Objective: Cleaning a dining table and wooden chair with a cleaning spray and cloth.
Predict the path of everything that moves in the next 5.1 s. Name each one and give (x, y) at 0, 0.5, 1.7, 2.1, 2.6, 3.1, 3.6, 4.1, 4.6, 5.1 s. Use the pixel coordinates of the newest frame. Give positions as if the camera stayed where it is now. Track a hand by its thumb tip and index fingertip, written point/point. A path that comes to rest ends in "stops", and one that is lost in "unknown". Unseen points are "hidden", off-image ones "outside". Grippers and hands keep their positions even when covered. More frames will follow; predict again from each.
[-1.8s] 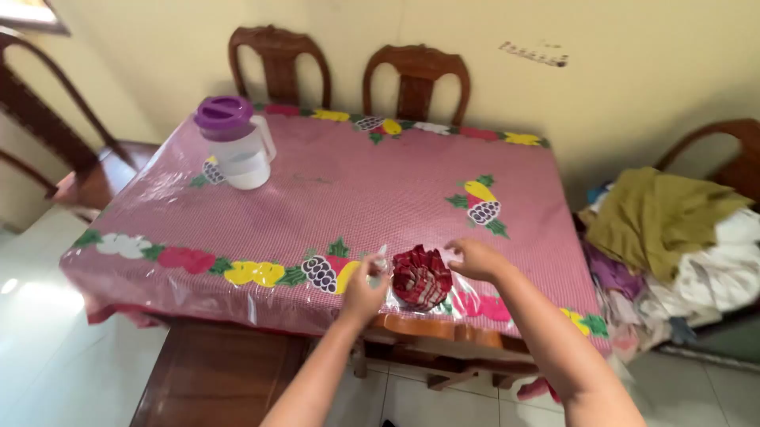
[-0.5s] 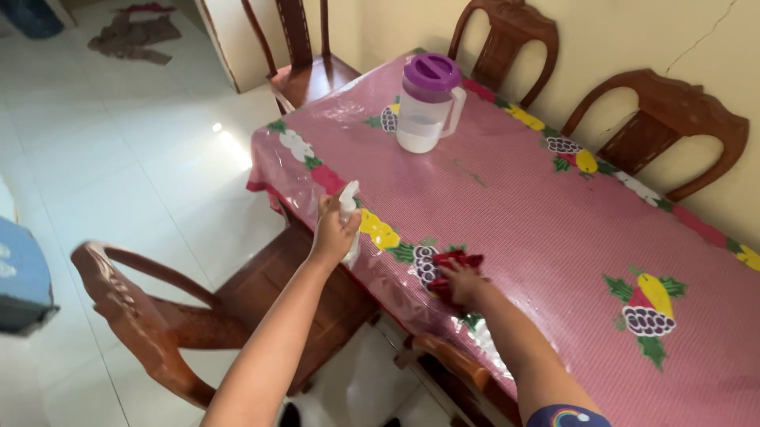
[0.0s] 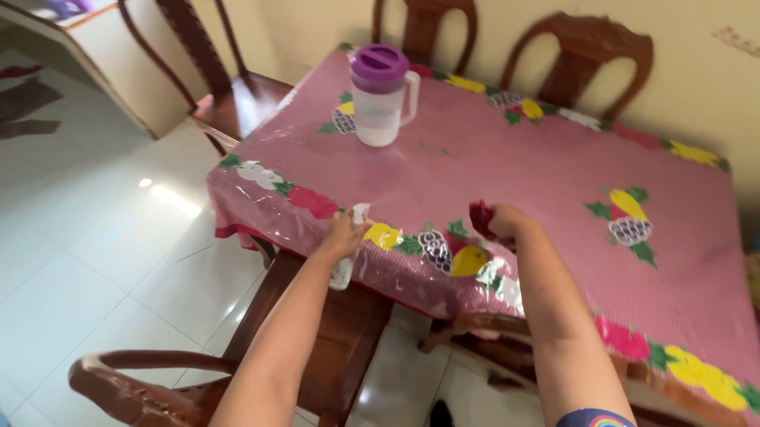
clear spray bottle: (349, 249) (352, 234) (344, 176) (305, 179) (214, 190) (184, 183) (158, 170) (149, 141) (187, 113) (215, 76)
dark red cloth: (484, 221) (463, 225) (437, 186) (407, 203) (370, 222) (317, 211) (292, 188) (236, 167) (268, 144) (273, 112)
left hand: (371, 223)/(361, 211) (371, 211)/(360, 201) (355, 156)/(350, 156) (316, 157)/(315, 155) (227, 163)/(234, 163) (194, 160)/(200, 159) (172, 149)/(177, 145) (162, 121)/(172, 119) (199, 94)/(209, 98) (227, 57)/(237, 62)
right hand: (494, 221)/(485, 220) (456, 234)/(472, 227) (427, 205)/(433, 188) (385, 224)/(404, 200) (355, 236)/(377, 215) (308, 227)/(331, 207) (290, 210)/(306, 190) (233, 184)/(254, 169) (265, 156)/(293, 149) (268, 129)/(292, 119)

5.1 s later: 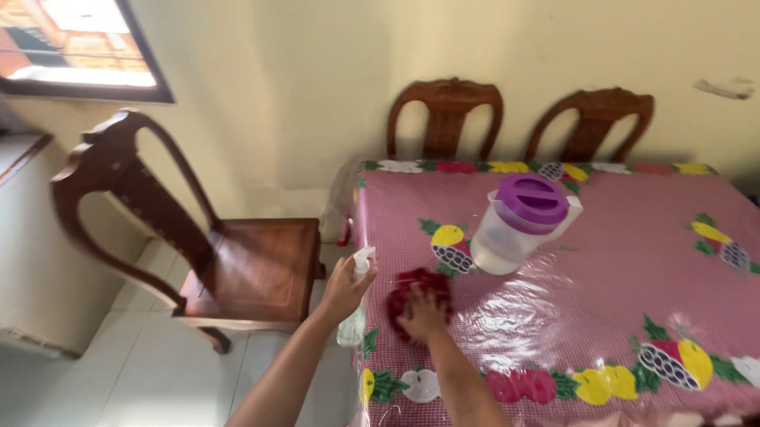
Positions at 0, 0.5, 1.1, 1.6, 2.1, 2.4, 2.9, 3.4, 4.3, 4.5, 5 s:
clear spray bottle: (355, 299) (376, 298) (405, 366) outside outside outside outside (569, 405) (568, 380) (565, 379) (557, 376)
dark red cloth: (419, 301) (458, 358) outside outside outside outside outside outside outside outside outside
left hand: (376, 269)/(368, 262) (389, 285)/(389, 270) (422, 374)/(423, 369) outside outside outside outside outside/(613, 426) (619, 398)/(613, 353) outside/(651, 401) outside
right hand: (398, 319)/(413, 289) (427, 362)/(454, 344) outside outside outside outside outside outside outside outside outside

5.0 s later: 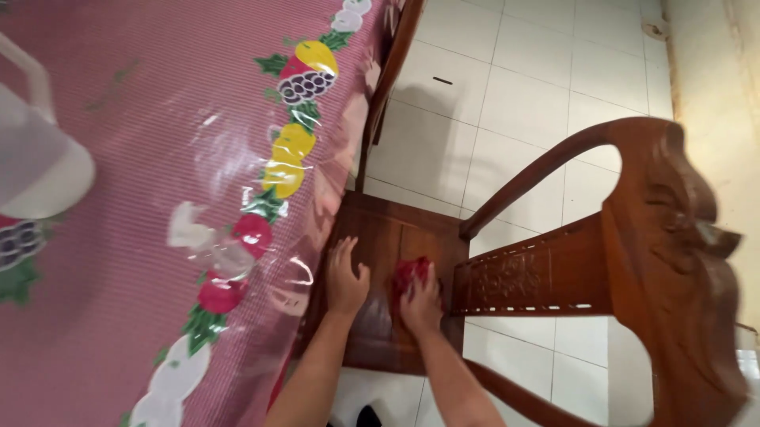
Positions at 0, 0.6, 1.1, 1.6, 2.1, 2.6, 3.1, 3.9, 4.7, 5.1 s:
dark red cloth: (412, 282) (423, 232) (432, 228) (368, 242) (418, 219) (351, 244) (357, 256) (333, 333) (344, 391) (429, 344)
left hand: (360, 263)/(355, 236) (323, 261)/(315, 250) (345, 260)/(340, 244) (337, 265)/(335, 246) (336, 265)/(335, 247) (338, 266)/(325, 247) (343, 284)/(330, 264) (340, 361)/(319, 345) (316, 384)/(296, 365) (334, 370)/(315, 351)
right hand: (402, 295)/(416, 270) (408, 243)/(422, 222) (419, 238)/(430, 219) (368, 261)/(363, 236) (402, 226)/(422, 206) (361, 261)/(353, 244) (363, 279)/(353, 249) (343, 361)/(328, 330) (340, 419)/(324, 393) (425, 371)/(423, 343)

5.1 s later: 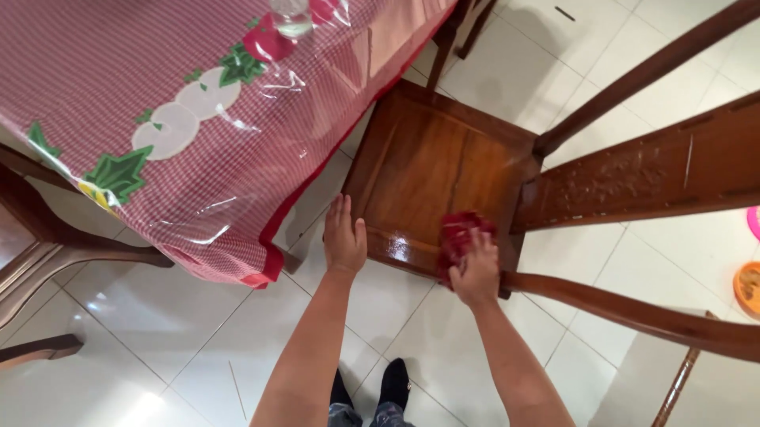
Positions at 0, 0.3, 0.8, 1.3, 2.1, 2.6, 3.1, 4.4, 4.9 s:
dark red cloth: (465, 243) (420, 218) (454, 251) (494, 178) (472, 246) (707, 118) outside (631, 165) (577, 158)
left hand: (360, 220)/(347, 196) (360, 219)/(345, 195) (393, 216)/(364, 194) (409, 210)/(399, 182) (425, 217)/(408, 195) (543, 157)/(526, 115) (642, 25)/outside (567, 125)/(575, 111) (560, 135)/(568, 119)
right hand: (451, 269)/(458, 241) (405, 246)/(412, 233) (441, 275)/(451, 243) (475, 183)/(501, 170) (467, 271)/(461, 237) (665, 146)/(680, 95) (712, 159)/(742, 127) (609, 191)/(632, 155) (549, 171)/(575, 148)

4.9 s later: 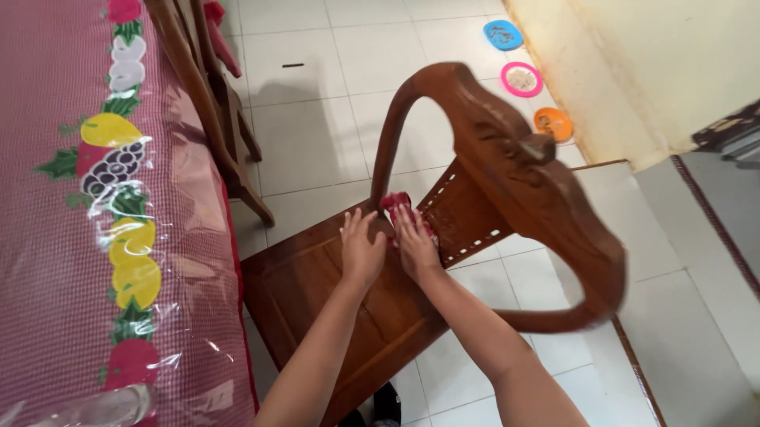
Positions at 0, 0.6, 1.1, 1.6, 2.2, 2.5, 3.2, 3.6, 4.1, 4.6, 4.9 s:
dark red cloth: (404, 218) (398, 251) (429, 235) (512, 169) (413, 51) (418, 96) (577, 150) (596, 227) (591, 284) (553, 302) (484, 316)
left hand: (380, 232)/(374, 212) (372, 247)/(369, 234) (388, 234)/(381, 215) (446, 152)/(437, 125) (370, 98)/(357, 80) (379, 96)/(365, 81) (459, 115)/(451, 99) (603, 179)/(626, 140) (540, 263)/(576, 204) (489, 348)/(488, 308) (452, 359)/(455, 323)
right hand: (396, 243)/(396, 214) (408, 275)/(400, 253) (431, 259)/(427, 230) (509, 207)/(502, 161) (442, 102)/(436, 76) (450, 133)/(442, 110) (580, 206)/(603, 135) (575, 253)/(631, 233) (563, 289)/(608, 291) (521, 313)/(535, 309) (467, 328)/(473, 321)

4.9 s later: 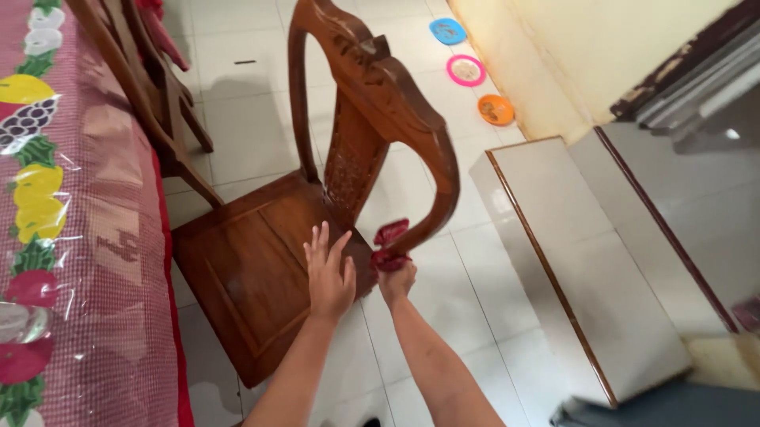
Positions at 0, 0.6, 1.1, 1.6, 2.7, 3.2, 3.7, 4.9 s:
dark red cloth: (391, 247) (406, 242) (453, 155) (360, 10) (330, 65) (326, 109) (329, 118) (387, 22)
left hand: (347, 256)/(348, 231) (356, 251)/(354, 224) (363, 162)/(338, 115) outside (242, 57)/(219, 29) (250, 80)/(231, 60) (246, 93)/(229, 70) (379, 27)/outside
right hand: (377, 256)/(384, 253) (394, 252)/(401, 251) (433, 170)/(451, 162) (363, 24)/(378, 15) (320, 78)/(322, 69) (313, 121)/(317, 114) (320, 131)/(321, 127) (384, 52)/(394, 62)

